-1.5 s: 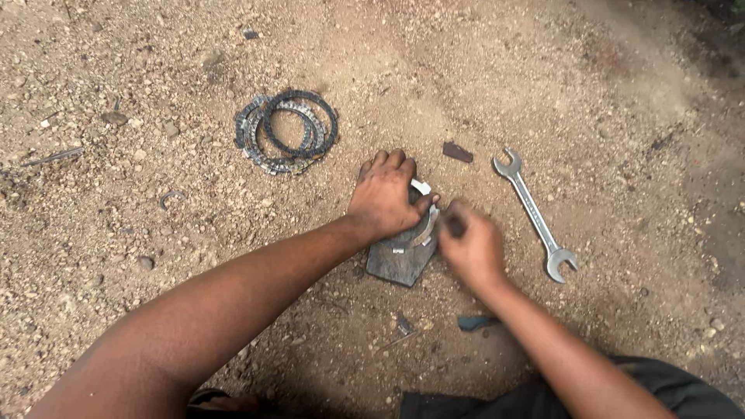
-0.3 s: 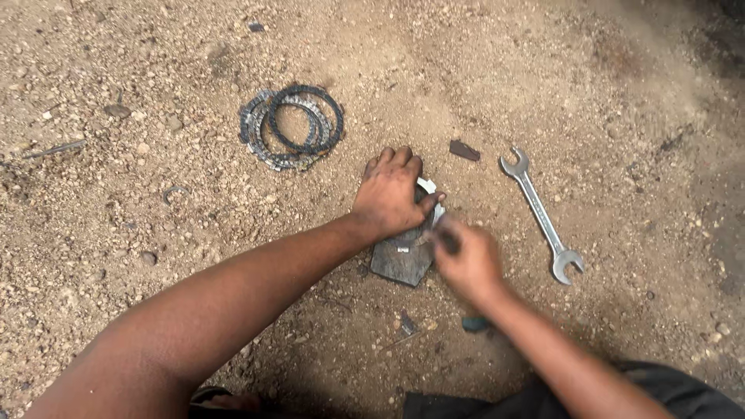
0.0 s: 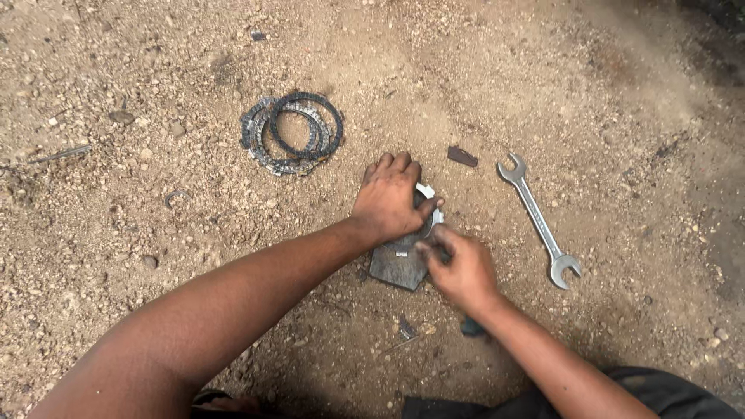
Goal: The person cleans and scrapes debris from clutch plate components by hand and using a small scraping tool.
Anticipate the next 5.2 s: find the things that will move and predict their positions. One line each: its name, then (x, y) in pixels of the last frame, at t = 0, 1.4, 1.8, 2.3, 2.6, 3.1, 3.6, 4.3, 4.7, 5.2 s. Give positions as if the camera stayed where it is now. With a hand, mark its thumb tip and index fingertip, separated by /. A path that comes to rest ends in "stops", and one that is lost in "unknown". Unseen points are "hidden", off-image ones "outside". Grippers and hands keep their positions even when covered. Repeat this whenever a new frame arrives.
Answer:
small flat metal scraper: (436, 249) (449, 225) (431, 252) (513, 191) (485, 211) (490, 212) (474, 231) (459, 216) (456, 225) (465, 209)
right hand: (422, 250)/(426, 251) (437, 226)/(441, 232) (420, 252)/(423, 244) (515, 184)/(510, 181) (481, 210)/(479, 188) (494, 189)/(468, 190) (479, 212)/(468, 188) (454, 222)/(453, 215) (449, 232)/(454, 220) (461, 215)/(463, 207)

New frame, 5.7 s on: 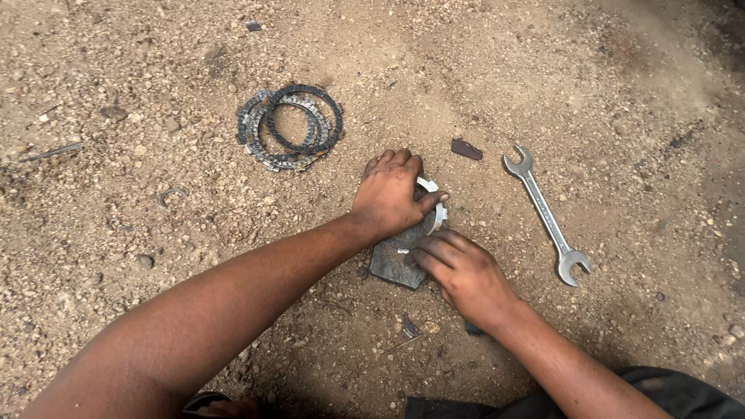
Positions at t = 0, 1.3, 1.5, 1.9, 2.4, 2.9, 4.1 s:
small flat metal scraper: (421, 251) (445, 219) (420, 249) (452, 211) (443, 225) (432, 232) (450, 220)
right hand: (433, 263)/(416, 254) (451, 241)/(431, 233) (425, 263)/(412, 258) (458, 237)/(442, 223) (458, 241)/(431, 231) (448, 257)/(425, 244) (445, 242)/(433, 228)

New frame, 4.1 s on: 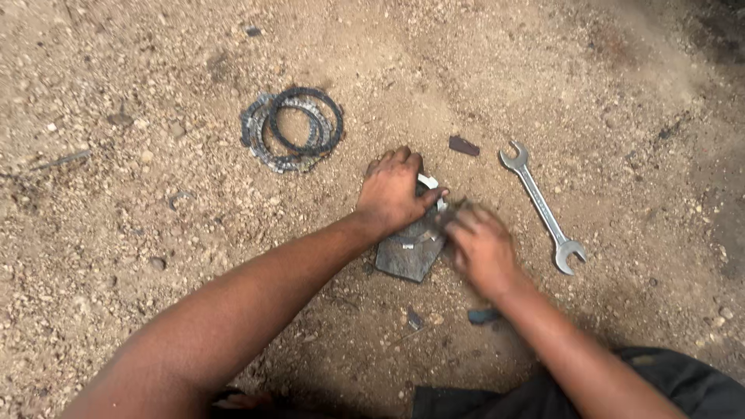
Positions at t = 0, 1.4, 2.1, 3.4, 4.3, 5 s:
small flat metal scraper: (452, 214) (423, 245) (454, 214) (448, 216) (443, 213) (423, 236)
right hand: (447, 236)/(435, 222) (440, 265)/(420, 255) (462, 238)/(449, 217) (455, 241)/(441, 227) (456, 230)/(440, 216) (437, 250)/(415, 240)

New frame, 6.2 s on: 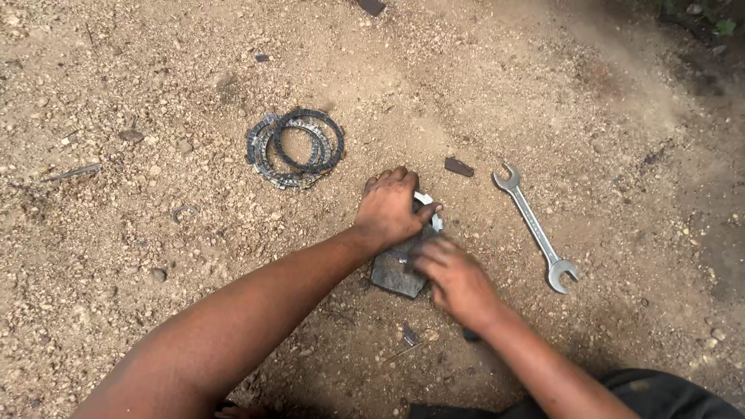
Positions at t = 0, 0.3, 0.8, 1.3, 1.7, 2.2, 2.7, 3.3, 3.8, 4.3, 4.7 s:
small flat metal scraper: (418, 251) (421, 246) (430, 242) (455, 229) (439, 235) (425, 249) (440, 239) (498, 201) (478, 193) (479, 199) (453, 221)
silver tabbed clutch plate: (413, 232) (412, 229) (414, 223) (407, 231) (411, 228) (409, 230) (410, 229) (415, 228) (399, 215) (399, 215) (405, 222)
left hand: (432, 210)/(411, 190) (435, 208)/(411, 185) (436, 201)/(414, 180) (436, 194)/(421, 186) (432, 217)/(435, 202) (430, 222)/(435, 204) (434, 218)/(431, 204) (441, 219)/(436, 204) (395, 191)/(381, 176) (396, 245)/(381, 207) (419, 264)/(400, 186)
right hand: (437, 266)/(412, 261) (439, 261)/(417, 255) (440, 253)/(421, 247) (474, 240)/(452, 230) (451, 248)/(428, 243) (438, 260)/(418, 254) (452, 255)/(429, 244) (497, 204)/(489, 195) (468, 190)/(469, 182) (470, 198)/(475, 193) (446, 229)/(451, 217)

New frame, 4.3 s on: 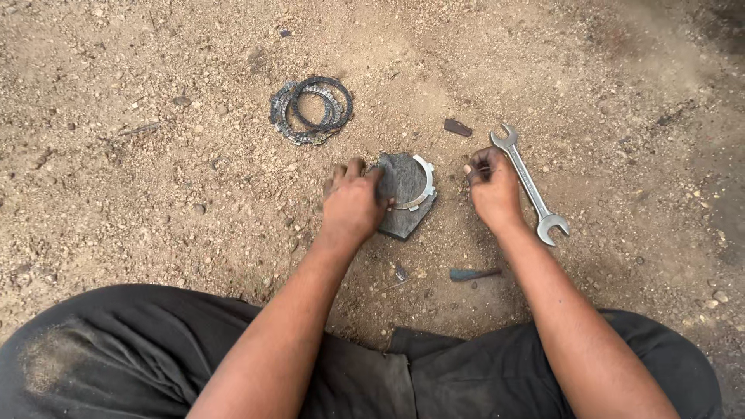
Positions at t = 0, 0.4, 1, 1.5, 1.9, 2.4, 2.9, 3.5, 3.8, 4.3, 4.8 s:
small flat metal scraper: (477, 169) (449, 187) (427, 206) (434, 204) (430, 209) (441, 203) (429, 210) (440, 205) (440, 200) (438, 204) (435, 204)
silver tabbed clutch plate: (405, 182) (408, 188) (404, 192) (403, 193) (404, 193) (407, 192) (406, 193) (407, 196) (407, 192) (404, 193) (402, 189)
left hand: (392, 203)/(383, 171) (412, 221)/(400, 153) (409, 223)/(393, 160) (411, 224)/(385, 158) (411, 223)/(382, 157) (404, 216)/(383, 153) (401, 219)/(381, 156) (402, 221)/(382, 160) (404, 220)/(385, 153) (403, 219)/(388, 154) (400, 217)/(420, 176)
right hand: (469, 168)/(474, 163) (442, 194)/(447, 184) (429, 212)/(426, 205) (429, 204)/(428, 201) (423, 212)/(423, 211) (430, 206)/(431, 206) (426, 210)/(428, 207) (433, 207)/(438, 196) (431, 203)/(433, 200) (430, 208)/(434, 205) (429, 202)/(431, 200)

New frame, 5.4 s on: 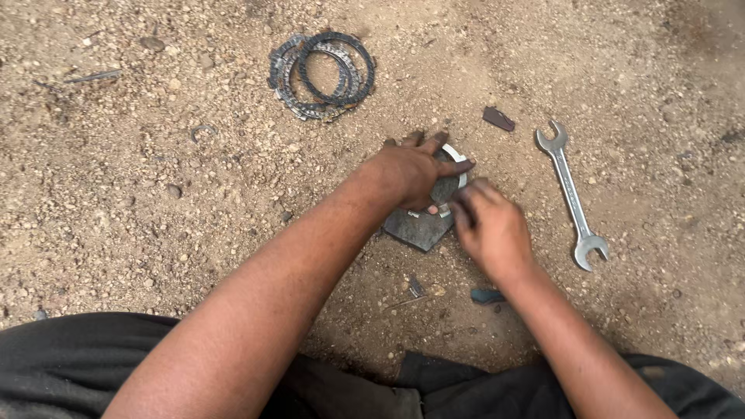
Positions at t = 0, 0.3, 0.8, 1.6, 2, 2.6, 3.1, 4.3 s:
small flat metal scraper: (460, 200) (457, 203) (465, 199) (465, 196) (464, 203) (471, 193) (475, 195) (458, 214)
left hand: (419, 211)/(476, 170) (431, 217)/(471, 167) (429, 216)/(473, 171) (438, 221)/(473, 172) (422, 216)/(472, 178) (437, 222)/(474, 175) stops

